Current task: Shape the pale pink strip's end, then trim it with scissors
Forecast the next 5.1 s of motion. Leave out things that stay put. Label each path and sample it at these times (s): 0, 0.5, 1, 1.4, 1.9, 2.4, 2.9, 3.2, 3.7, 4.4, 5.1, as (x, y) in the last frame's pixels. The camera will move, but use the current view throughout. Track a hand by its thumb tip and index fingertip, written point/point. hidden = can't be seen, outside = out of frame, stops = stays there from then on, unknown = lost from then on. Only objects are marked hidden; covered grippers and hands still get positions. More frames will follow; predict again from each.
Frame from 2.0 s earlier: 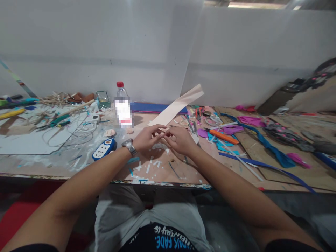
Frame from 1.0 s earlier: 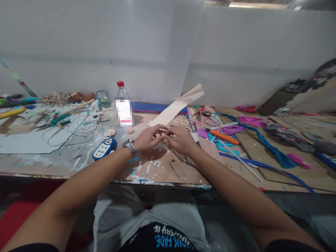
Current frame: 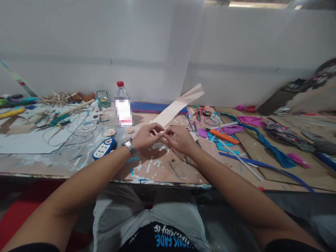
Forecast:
left hand: (165, 133)/(164, 132) (163, 133)/(163, 133) (163, 133)/(163, 131) (164, 133)/(164, 133) (164, 134)/(165, 131) (165, 139)/(166, 127) (163, 135)/(166, 126) (164, 135)/(165, 125) (166, 135)/(165, 128) (165, 134)/(165, 131) (165, 136)/(165, 133)

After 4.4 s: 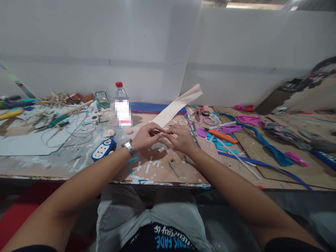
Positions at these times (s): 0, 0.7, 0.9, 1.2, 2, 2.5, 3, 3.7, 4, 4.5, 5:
right hand: (163, 134)/(164, 136) (164, 133)/(165, 135) (164, 133)/(166, 135) (165, 133)/(167, 135) (165, 134)/(166, 134) (164, 134)/(166, 136) (167, 130)/(170, 133) (165, 134)/(164, 134) (167, 132)/(166, 132) (165, 136)/(164, 133) (163, 136)/(164, 137)

